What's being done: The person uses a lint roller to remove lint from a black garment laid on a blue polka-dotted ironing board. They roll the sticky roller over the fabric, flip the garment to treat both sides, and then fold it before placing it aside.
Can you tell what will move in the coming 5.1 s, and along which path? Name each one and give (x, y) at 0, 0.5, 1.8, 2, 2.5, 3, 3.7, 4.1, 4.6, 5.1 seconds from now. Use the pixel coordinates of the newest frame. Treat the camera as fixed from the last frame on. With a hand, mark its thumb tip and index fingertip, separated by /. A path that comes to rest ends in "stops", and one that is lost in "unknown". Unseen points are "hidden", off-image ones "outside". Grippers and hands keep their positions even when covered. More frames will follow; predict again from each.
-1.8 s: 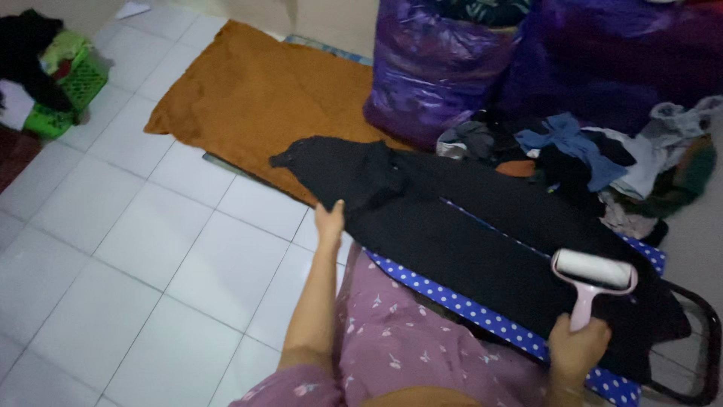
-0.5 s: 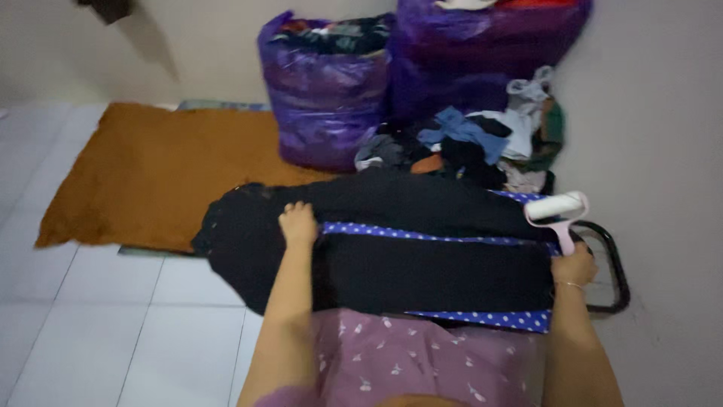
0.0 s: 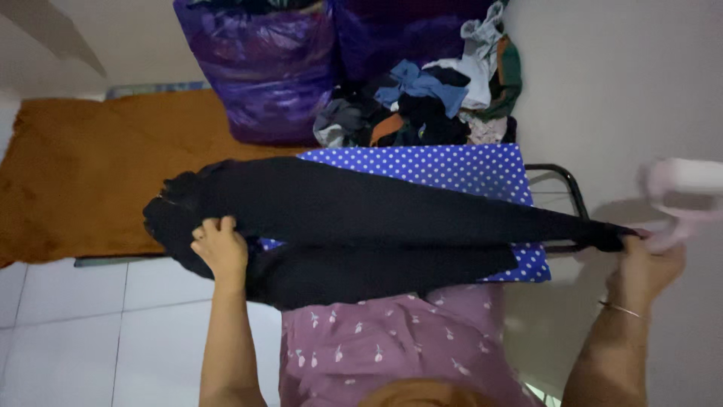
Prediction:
pink and white lint roller: (685, 198) (508, 197) (411, 244) (490, 211) (596, 182) (568, 195) (463, 250) (391, 226) (436, 234) (371, 224)
black trousers: (356, 232) (344, 253) (338, 252) (342, 248) (351, 239) (352, 242) (345, 249) stops
left hand: (233, 231)/(233, 222) (315, 242)/(305, 224) (301, 248)/(290, 235) (310, 258)/(298, 236) (300, 217)/(305, 197) (284, 251)/(296, 233) (373, 248)/(345, 217) (320, 237)/(298, 224) (324, 239)/(306, 221) (316, 234)/(293, 218)
right hand: (626, 236)/(643, 231) (508, 238)/(522, 234) (433, 253)/(432, 237) (506, 243)/(515, 240) (567, 207)/(591, 208) (574, 233)/(582, 230) (485, 256)/(488, 241) (413, 238)/(405, 222) (462, 238)/(446, 225) (392, 235)/(381, 220)

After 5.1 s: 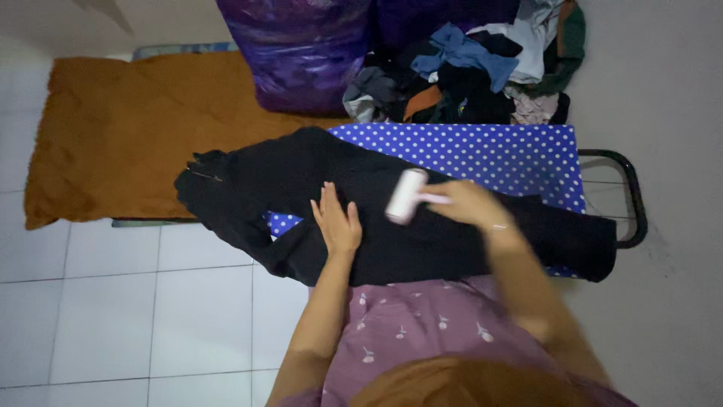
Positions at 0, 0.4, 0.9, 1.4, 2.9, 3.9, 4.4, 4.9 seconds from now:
pink and white lint roller: (411, 197) (432, 203) (632, 192) (603, 159) (539, 213) (489, 207) (358, 201) (484, 205)
black trousers: (378, 217) (379, 216) (387, 212) (374, 211) (361, 222) (357, 222) (360, 225) (354, 222)
left hand: (353, 202)/(330, 183) (354, 199)/(320, 181) (361, 160)/(364, 129) (275, 153)/(263, 141) (468, 232)/(465, 198) (335, 202)/(325, 183) (323, 205)/(312, 187) (323, 203)/(301, 187)
right hand: (433, 210)/(423, 193) (453, 208)/(442, 198) (610, 230)/(628, 232) (558, 196)/(579, 193) (562, 234)/(572, 217) (501, 202)/(509, 194) (371, 202)/(374, 193) (495, 203)/(504, 192)

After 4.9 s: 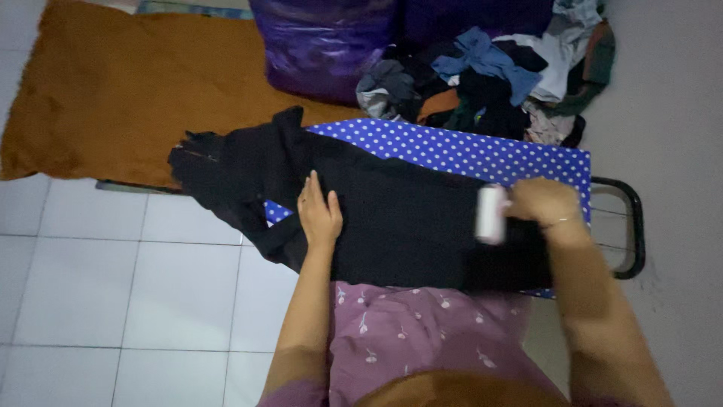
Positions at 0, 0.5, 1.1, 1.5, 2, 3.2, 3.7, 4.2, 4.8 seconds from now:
pink and white lint roller: (493, 214) (382, 190) (517, 222) (569, 196) (679, 153) (375, 178) (523, 231) (368, 184) (481, 221)
black trousers: (361, 215) (365, 217) (368, 216) (376, 212) (393, 203) (396, 216) (387, 207) (394, 212) (385, 201)
left hand: (332, 192)/(312, 172) (333, 192)/(313, 173) (345, 192)/(326, 173) (381, 232)/(382, 194) (411, 184)/(429, 148) (357, 209)/(342, 188) (356, 207)/(342, 186) (350, 202)/(334, 182) (359, 202)/(333, 181)
right hand: (505, 212)/(515, 203) (396, 192)/(400, 185) (537, 224)/(543, 217) (547, 220)/(580, 228) (630, 204)/(656, 196) (391, 177)/(393, 174) (529, 223)/(537, 220) (374, 172)/(385, 171) (495, 218)/(497, 216)

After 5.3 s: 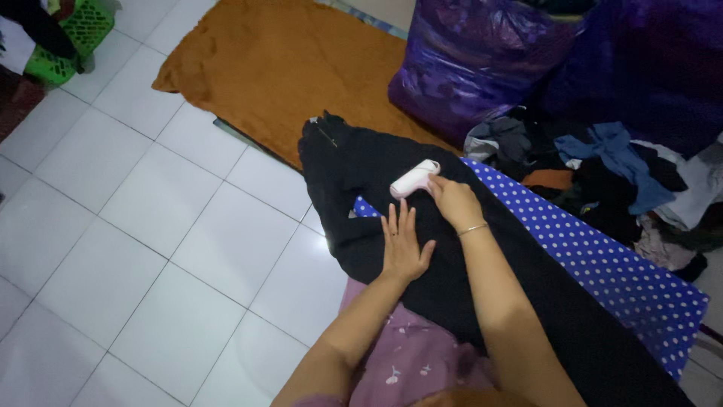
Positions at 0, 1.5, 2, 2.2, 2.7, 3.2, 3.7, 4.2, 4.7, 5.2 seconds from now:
pink and white lint roller: (418, 180) (496, 222) (539, 274) (621, 346) (454, 218) (560, 321) (496, 244) (512, 260) (545, 306) (456, 200)
black trousers: (469, 262) (484, 269) (475, 262) (467, 255) (479, 271) (477, 264) (479, 262) (483, 263) (464, 257) (477, 265)
left hand: (435, 242)/(411, 208) (425, 234)/(406, 206) (422, 236)/(404, 207) (423, 237)/(406, 207) (415, 232)/(403, 205) (418, 233)/(407, 205) (416, 232)/(403, 205) (414, 229)/(401, 202) (428, 230)/(411, 206) (428, 232)/(414, 205)
right hand: (432, 182)/(432, 176) (517, 224)/(520, 229) (562, 279)/(566, 283) (634, 340)/(647, 335) (466, 219)/(468, 215) (591, 334)/(596, 326) (523, 259)/(519, 245) (539, 276)/(536, 264) (571, 323)/(568, 306) (472, 215)/(473, 202)

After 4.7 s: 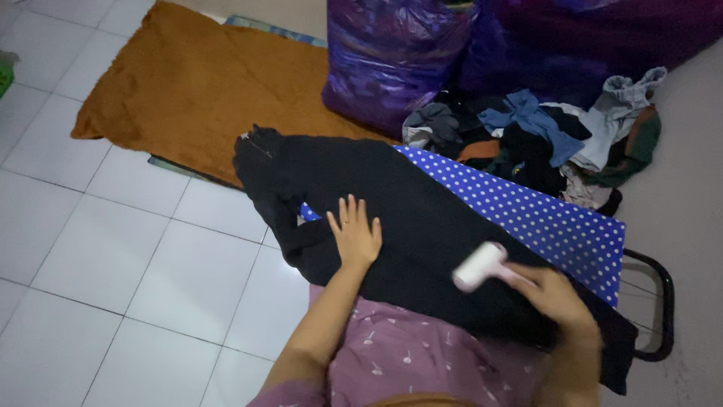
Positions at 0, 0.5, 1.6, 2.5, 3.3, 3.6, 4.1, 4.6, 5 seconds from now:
pink and white lint roller: (486, 268) (396, 186) (399, 185) (388, 180) (458, 251) (392, 186) (524, 316) (406, 186) (462, 254)
black trousers: (412, 237) (426, 244) (431, 242) (432, 247) (426, 246) (427, 248) (418, 244) (429, 250) (424, 250)
left hand: (376, 218)/(358, 199) (378, 221)/(361, 197) (373, 222)/(359, 197) (374, 222)/(362, 198) (374, 225)/(368, 206) (370, 221)/(360, 200) (373, 228)/(373, 208) (374, 225)/(368, 205) (372, 227)/(366, 207)
right hand: (508, 278)/(506, 265) (411, 197)/(412, 186) (411, 199)/(413, 187) (400, 192)/(402, 180) (480, 267)/(481, 256) (404, 201)/(406, 188) (548, 327)/(547, 315) (416, 198)/(419, 187) (483, 267)/(483, 255)

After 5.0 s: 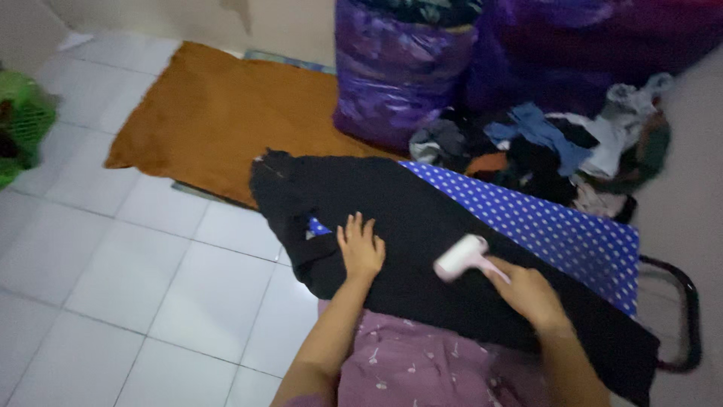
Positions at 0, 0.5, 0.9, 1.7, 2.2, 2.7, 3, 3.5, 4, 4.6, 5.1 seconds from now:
pink and white lint roller: (467, 259) (431, 232) (396, 203) (443, 213) (486, 253) (443, 221) (417, 199) (484, 273) (411, 193) (465, 249) (437, 224)
right hand: (489, 271)/(488, 258) (446, 237)/(445, 230) (412, 214)/(412, 203) (459, 219)/(460, 211) (509, 264)/(510, 254) (460, 227)/(460, 220) (426, 202)/(429, 196) (505, 285)/(505, 276) (421, 198)/(426, 192) (482, 262)/(483, 251) (450, 232)/(452, 224)

